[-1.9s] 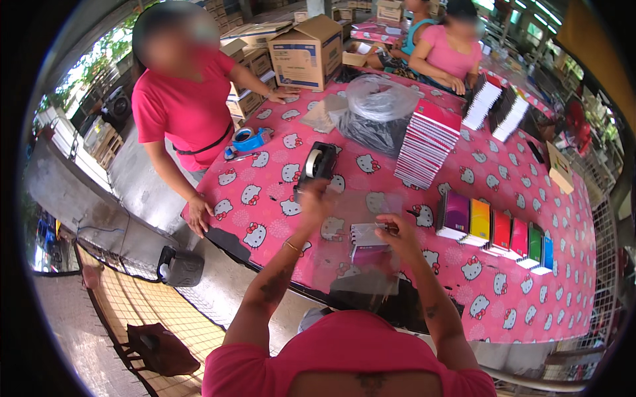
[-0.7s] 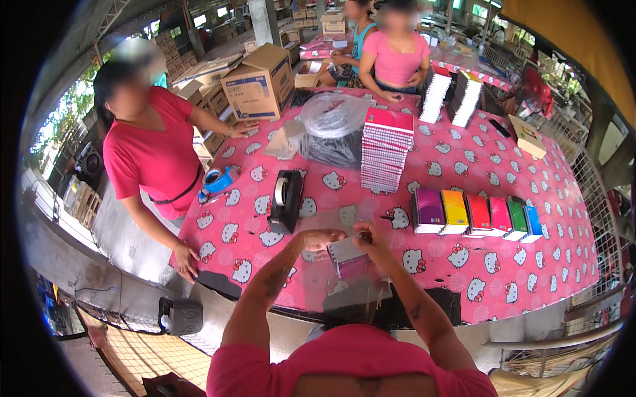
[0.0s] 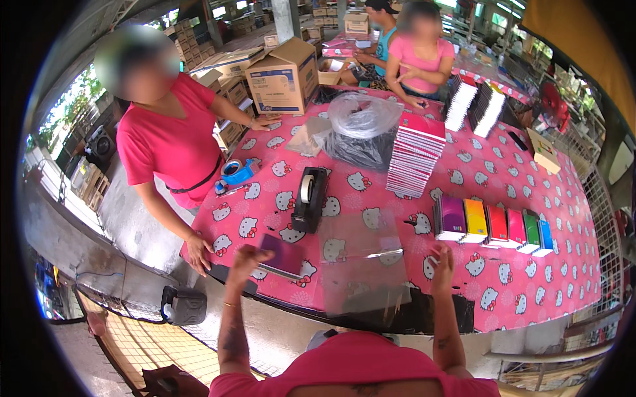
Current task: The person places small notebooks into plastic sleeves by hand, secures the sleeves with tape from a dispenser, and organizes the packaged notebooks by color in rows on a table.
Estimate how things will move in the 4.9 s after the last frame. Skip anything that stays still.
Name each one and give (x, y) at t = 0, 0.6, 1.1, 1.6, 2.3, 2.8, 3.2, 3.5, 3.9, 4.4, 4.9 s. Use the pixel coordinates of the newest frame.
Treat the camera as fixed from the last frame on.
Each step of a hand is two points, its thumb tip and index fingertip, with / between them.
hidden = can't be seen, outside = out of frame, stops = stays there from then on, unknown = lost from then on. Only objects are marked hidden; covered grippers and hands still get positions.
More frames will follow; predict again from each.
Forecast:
plastic-wrapped pack of small notebooks: (281, 257) (239, 221) stops
blue spiral notebook: (545, 234) (546, 230) (538, 270) (511, 287) hidden hidden hidden hidden hidden hidden hidden
green spiral notebook: (531, 230) (531, 230) (533, 226) (500, 279) hidden hidden hidden hidden hidden hidden hidden
pink spiral notebook: (516, 224) (516, 224) (516, 224) (515, 223) (519, 275) hidden hidden hidden hidden hidden hidden
red spiral notebook: (497, 222) (497, 222) (497, 222) (496, 220) (503, 283) hidden hidden hidden hidden hidden hidden
red spiral notebook: hidden hidden hidden hidden (495, 223) (511, 273) hidden hidden hidden hidden hidden
yellow spiral notebook: (475, 217) (475, 217) (475, 217) (475, 217) (481, 214) (521, 276) stops
green spiral notebook: hidden hidden hidden (530, 227) (530, 227) (530, 227) (550, 256) (559, 267) stops
pink spiral notebook: hidden hidden hidden hidden (516, 222) (516, 222) (528, 225) (512, 281) stops
purple spiral notebook: (451, 214) (451, 214) (451, 214) (451, 214) (451, 214) (451, 214) (451, 214) (451, 214) (445, 210) (442, 210) (484, 208)
left hand: (267, 255)/(266, 249) (461, 256)/(468, 236) (528, 246)/(534, 239) (492, 242)/(497, 229) (470, 242)/(475, 226) (497, 293)/(504, 284) (521, 232)/(527, 225) (523, 269)/(517, 264) (449, 228)/(450, 211) (444, 228)/(447, 220) (474, 241)/(480, 229)
right hand: (444, 247)/(436, 242) (527, 256)/(537, 239) (526, 282)/(529, 276) (509, 242)/(510, 230) (500, 245)/(501, 231) (517, 279)/(522, 266) (518, 276)/(518, 268) (525, 266)/(530, 252) (519, 260)/(528, 247) (507, 273)/(513, 264) (510, 273)/(509, 268)

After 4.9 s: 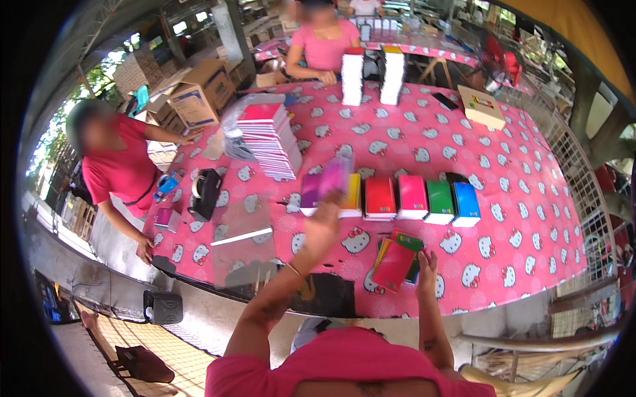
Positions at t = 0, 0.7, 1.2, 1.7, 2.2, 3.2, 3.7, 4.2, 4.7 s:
stack of assorted small spiral notebooks: hidden (367, 260) (236, 250) (238, 253) (235, 256) (254, 236) stops
purple spiral notebook: (333, 181) (366, 258) hidden hidden hidden hidden hidden hidden hidden
left hand: (333, 218)/(338, 204) (341, 279)/(342, 253) (236, 266)/(226, 241) (245, 269)/(229, 240) (242, 275)/(225, 241) (244, 224)/(242, 238) (238, 221)/(240, 237) (237, 274)/(235, 270) (237, 270)/(237, 264)
right hand: (418, 252)/(425, 246) (372, 254)/(375, 243) (245, 268)/(258, 230) (234, 268)/(247, 235) (234, 272)/(239, 245) (272, 259)/(278, 229) (268, 232)/(275, 232) (270, 274)/(271, 271) (269, 269)/(271, 265)

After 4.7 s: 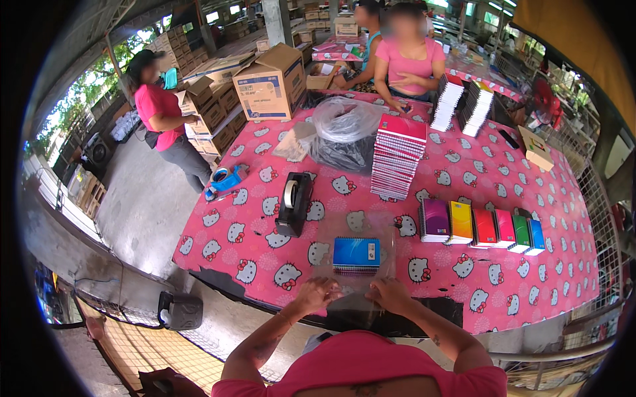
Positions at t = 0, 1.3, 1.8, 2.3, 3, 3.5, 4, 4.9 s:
left hand: (332, 292)/(336, 286) (355, 220)/(359, 213) (352, 260)/(355, 255) (354, 263)/(359, 250) (281, 217)/(283, 217) (306, 236)/(304, 237) (353, 263)/(340, 259) (282, 218)/(282, 217)
right hand: (374, 292)/(375, 287) (347, 282)/(348, 263) (344, 284)/(345, 267) (358, 270)/(361, 251) (365, 271)/(364, 258) (364, 270)/(364, 260) (359, 263)/(360, 250) (353, 261)/(353, 246)

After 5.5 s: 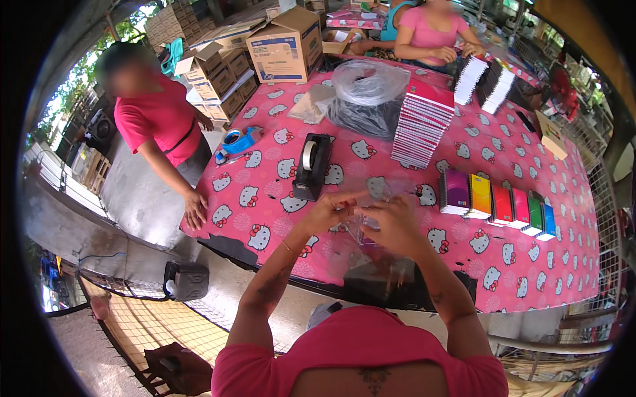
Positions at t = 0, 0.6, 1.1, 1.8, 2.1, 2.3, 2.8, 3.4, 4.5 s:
stack of assorted small spiral notebooks: (371, 226) (374, 226) (375, 228) (378, 227) (371, 225) (378, 223) (376, 226) (380, 221) (384, 237)
clear plastic wrapping sheet: (368, 224) (374, 222) (375, 225) (378, 225) (371, 223) (378, 221) (377, 223) (383, 220) (378, 233)
left hand: (354, 213)/(361, 208) (380, 208)/(387, 189) (368, 226)/(369, 206) (374, 215)/(372, 202) (296, 180)/(291, 177) (299, 180)/(299, 180) (377, 202)/(376, 197) (388, 228)/(387, 202) (299, 183)/(300, 182)
right hand: (362, 231)/(362, 213) (380, 242)/(379, 222) (385, 226)/(381, 207) (384, 215)/(386, 193) (381, 214)/(383, 200) (386, 212)/(388, 200) (384, 215)/(391, 197) (397, 233)/(394, 230) (371, 234)/(374, 219)

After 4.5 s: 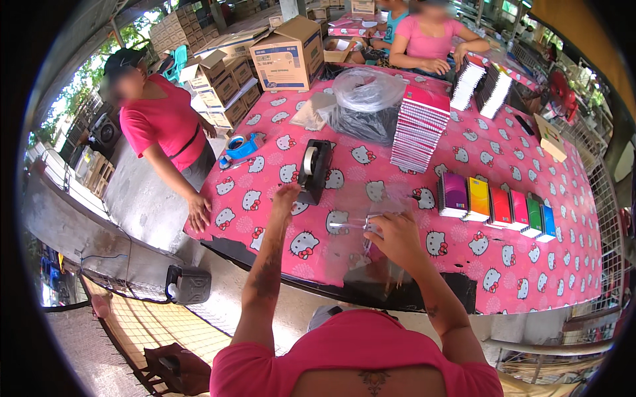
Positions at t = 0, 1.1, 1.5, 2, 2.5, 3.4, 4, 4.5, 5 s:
stack of assorted small spiral notebooks: (382, 238) (393, 240) (391, 243) (395, 247) (399, 245) (390, 232) (396, 229) (374, 225) (233, 207)
clear plastic wrapping sheet: (376, 234) (392, 237) (391, 240) (395, 244) (399, 243) (390, 230) (396, 227) (374, 225) (233, 207)
left hand: (299, 187)/(300, 187) (380, 220)/(388, 216) (385, 214)/(379, 187) (376, 221)/(378, 208) (376, 231)/(379, 220) (300, 184)/(299, 184) (382, 217)/(379, 208) (364, 246)/(359, 219) (230, 204)/(215, 212)
right hand: (368, 235)/(372, 221) (385, 256)/(381, 234) (380, 252)/(378, 231) (388, 222)/(388, 191) (386, 234)/(389, 216) (388, 221)/(384, 217) (387, 224)/(395, 204) (396, 228)/(391, 213) (425, 231)/(432, 220)

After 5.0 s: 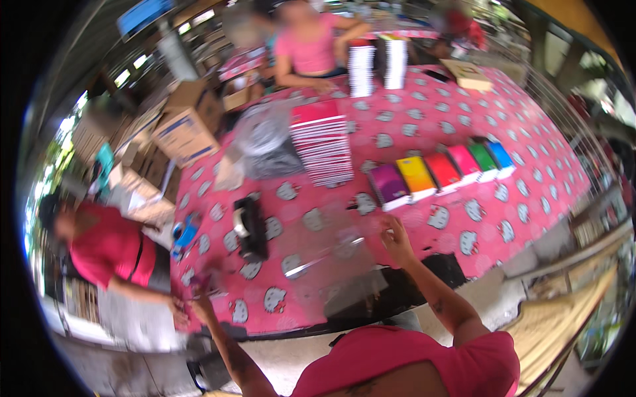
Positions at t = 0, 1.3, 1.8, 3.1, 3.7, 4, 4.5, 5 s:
stack of assorted small spiral notebooks: (205, 284) (215, 171) hidden hidden hidden hidden hidden hidden
clear plastic wrapping sheet: (205, 284) (215, 171) hidden hidden hidden hidden hidden hidden
blue spiral notebook: hidden (512, 161) (502, 225) hidden hidden (501, 210) hidden hidden
red spiral notebook: (442, 170) (442, 170) (487, 222) hidden hidden hidden hidden hidden
yellow spiral notebook: (415, 175) (415, 175) (415, 175) (415, 175) (459, 225) (459, 216) (477, 230) hidden
green spiral notebook: hidden (508, 159) (508, 159) (503, 190) (493, 228) (523, 207) (492, 232) (495, 225)
yellow spiral notebook: hidden hidden hidden (457, 168) (501, 205) (501, 205) (454, 221) (502, 222)
left hand: (203, 281)/(195, 292) (471, 214)/(472, 201) (479, 242)/(484, 230) (427, 189)/(430, 171) (462, 238)/(463, 224) (470, 216)/(465, 203) (437, 226)/(430, 216) (477, 223)/(464, 215)
right hand: (384, 234)/(387, 221) (514, 182)/(513, 169) (499, 208)/(499, 199) (494, 210)/(493, 203) (490, 227)/(496, 205) (526, 208)/(522, 199) (497, 230)/(506, 219) (498, 222)/(500, 214)

